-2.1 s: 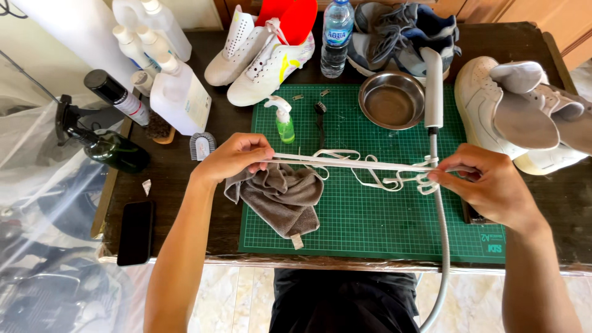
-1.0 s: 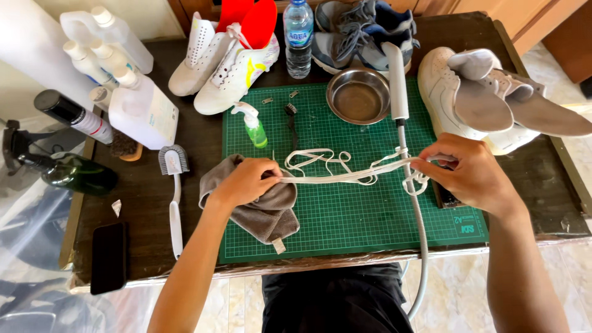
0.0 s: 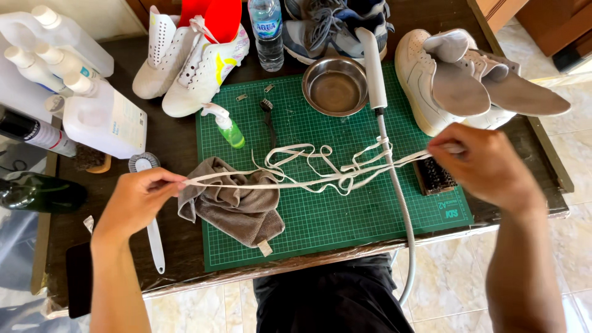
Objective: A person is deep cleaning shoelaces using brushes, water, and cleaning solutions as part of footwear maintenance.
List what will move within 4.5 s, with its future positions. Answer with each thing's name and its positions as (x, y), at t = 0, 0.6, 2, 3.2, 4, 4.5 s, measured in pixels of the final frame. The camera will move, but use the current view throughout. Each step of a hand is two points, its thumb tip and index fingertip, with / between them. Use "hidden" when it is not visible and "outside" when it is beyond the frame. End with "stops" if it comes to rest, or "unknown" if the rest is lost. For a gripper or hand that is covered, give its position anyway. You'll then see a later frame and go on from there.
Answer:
white shoelace: (310, 183) (318, 176) (266, 190) (293, 205) (298, 210) (298, 210)
white shoelace: (319, 161) (319, 161) (319, 161) (319, 161) (362, 117) (365, 116)
left hand: (182, 186)/(187, 185) (133, 186)/(139, 182) (269, 206)/(281, 183) (240, 224)/(237, 205) (330, 126)/(317, 138) (370, 108)/(341, 120)
right hand: (435, 152)/(433, 151) (505, 153)/(499, 150) (276, 197)/(272, 196) (387, 158)/(374, 139) (406, 121)/(405, 126) (351, 163)/(351, 146)

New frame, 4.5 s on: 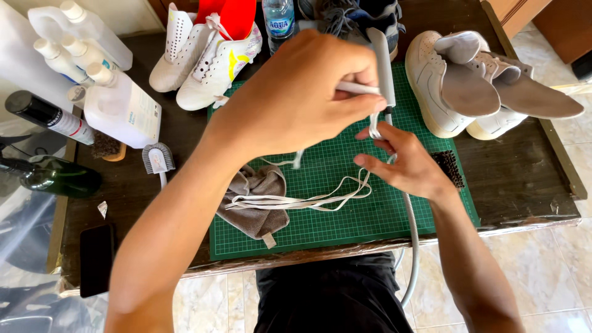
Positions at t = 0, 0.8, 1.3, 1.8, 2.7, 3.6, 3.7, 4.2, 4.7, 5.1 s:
white shoelace: (301, 202) (301, 202) (294, 202) (295, 189) (306, 171) (320, 157) (319, 156) (298, 164) (298, 164) (310, 160)
white shoelace: (372, 109) (311, 167) (290, 199) (291, 188) (307, 172) (320, 157) (319, 156) (298, 164) (298, 164) (310, 160)
grey cloth: (254, 203) (254, 203) (251, 199) (216, 176) (202, 178) stops
small green spray bottle: (220, 102) (220, 102) (220, 102) (220, 102) (220, 102) (220, 102) (220, 102) (231, 105) (334, 186) (379, 173)
left hand: (376, 100)/(347, 110) (262, 171)/(257, 170) (243, 192)/(251, 178) (193, 167)/(191, 150) (280, 202)/(280, 203) (285, 199)/(283, 182) (285, 200)/(279, 181) (265, 126)/(249, 114) (299, 212)/(293, 200) (285, 204)/(278, 193)
right hand: (357, 158)/(359, 142) (351, 177)/(365, 185) (322, 214)/(321, 187) (330, 195)/(331, 189) (351, 155)/(339, 151) (427, 190)/(449, 176) (428, 189)/(448, 176) (367, 177)/(389, 152) (333, 199)/(327, 193) (365, 163)/(369, 163)

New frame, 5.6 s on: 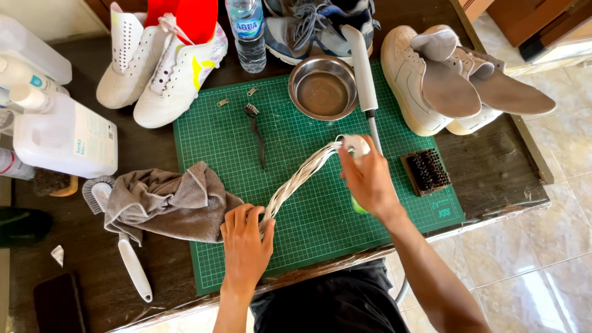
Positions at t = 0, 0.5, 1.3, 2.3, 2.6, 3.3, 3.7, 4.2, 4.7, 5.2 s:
white shoelace: (301, 176) (317, 165) (309, 171) (304, 172) (297, 177) (278, 196) (286, 187) (311, 164) (282, 191) (280, 196)
white shoelace: (301, 176) (317, 165) (309, 171) (304, 172) (297, 177) (278, 196) (286, 187) (311, 164) (282, 191) (280, 196)
small green spray bottle: (357, 168) (218, 129) (225, 140) stops
dark wooden scrub brush: (414, 174) (414, 174) (415, 159) (310, 82) (315, 92) hidden hidden hidden hidden hidden
left hand: (273, 221)/(264, 211) (275, 211)/(272, 205) (274, 212)/(269, 207) (272, 212)/(269, 203) (266, 211)/(264, 200) (260, 217)/(256, 229) (258, 224)/(253, 235) (260, 218)/(255, 226) (254, 219)/(251, 230) (255, 219)/(249, 234)
right hand: (337, 150)/(338, 147) (213, 136)/(218, 103) (408, 158)/(411, 158) (323, 91)/(322, 83) (323, 108)/(319, 88) (299, 172)/(287, 163) (303, 165)/(293, 154) (299, 178)/(281, 168) (308, 160)/(293, 151) (303, 171)/(283, 165)

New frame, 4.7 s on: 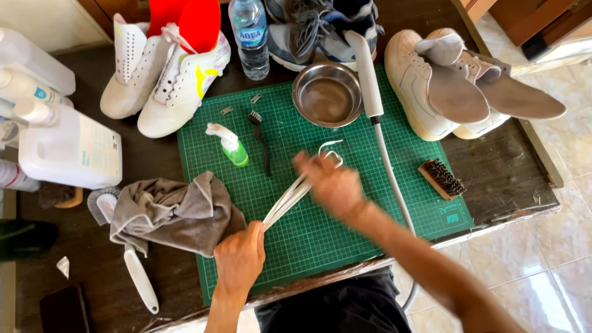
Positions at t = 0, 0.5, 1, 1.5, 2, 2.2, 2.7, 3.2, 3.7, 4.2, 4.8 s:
white shoelace: (290, 199) (288, 204) (314, 178) (298, 191) (313, 179) (302, 190) (315, 178) (291, 205) (299, 195) (311, 181) (299, 195)
white shoelace: (290, 199) (288, 204) (314, 178) (298, 191) (313, 179) (302, 190) (315, 178) (291, 205) (299, 195) (311, 181) (299, 195)
dark wooden scrub brush: hidden hidden hidden (337, 142) (275, 206) (343, 139) (275, 196) (303, 177) (332, 150) (276, 206) (336, 146)
right hand: (315, 167)/(300, 158) (310, 178)/(290, 172) (299, 190)/(280, 180) (324, 163)/(308, 150) (308, 188)/(283, 182) (332, 166)/(313, 148) (305, 192)/(283, 180) (316, 180)/(296, 172) (322, 174)/(308, 159) (306, 190)/(284, 181) (332, 166)/(315, 151)

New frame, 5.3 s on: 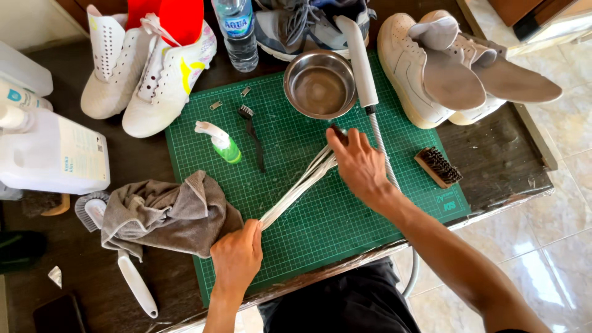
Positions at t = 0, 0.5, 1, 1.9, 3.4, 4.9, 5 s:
white shoelace: (299, 188) (286, 196) (278, 216) (289, 181) (314, 174) (286, 200) (298, 188)
white shoelace: (299, 188) (286, 196) (278, 216) (289, 181) (314, 174) (286, 200) (298, 188)
dark wooden scrub brush: (339, 135) (363, 142) (364, 165) (338, 160) (281, 198) (298, 177) (334, 144)
left hand: (258, 225)/(256, 235) (242, 230)/(242, 241) (259, 219)/(266, 232) (271, 223)/(268, 228) (265, 216)/(261, 229) stops
right hand: (338, 149)/(326, 133) (362, 151)/(366, 130) (292, 223)/(276, 190) (335, 175)/(329, 149) (294, 189)/(280, 179) (299, 180)/(287, 171) (328, 155)/(314, 143)

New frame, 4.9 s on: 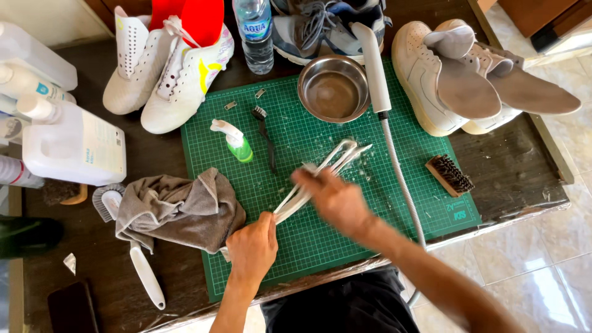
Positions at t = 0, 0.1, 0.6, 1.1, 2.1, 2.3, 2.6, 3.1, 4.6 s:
white shoelace: (296, 199) (308, 187) (308, 186) (310, 185) (303, 191) (296, 191) (266, 204) (298, 184) (315, 190)
white shoelace: (296, 199) (308, 187) (308, 186) (310, 185) (303, 191) (296, 191) (266, 204) (298, 184) (315, 190)
dark wooden scrub brush: (310, 176) (346, 145) (344, 144) (351, 140) (347, 146) (339, 150) (360, 155) (317, 222) (358, 193)
left hand: (273, 216)/(269, 228) (273, 216)/(268, 229) (273, 216)/(269, 228) (273, 218)/(268, 232) (263, 224)/(256, 242) (249, 222)/(241, 239) (209, 210)/(198, 219) (301, 180)/(302, 175) (296, 203)/(302, 221)
right hand: (310, 178)/(298, 169) (340, 155)/(327, 143) (333, 157)/(324, 146) (340, 151)/(324, 143) (350, 153)/(333, 140) (341, 162)/(343, 135) (354, 162)/(355, 143) (306, 246)/(277, 214) (344, 185)/(324, 158)

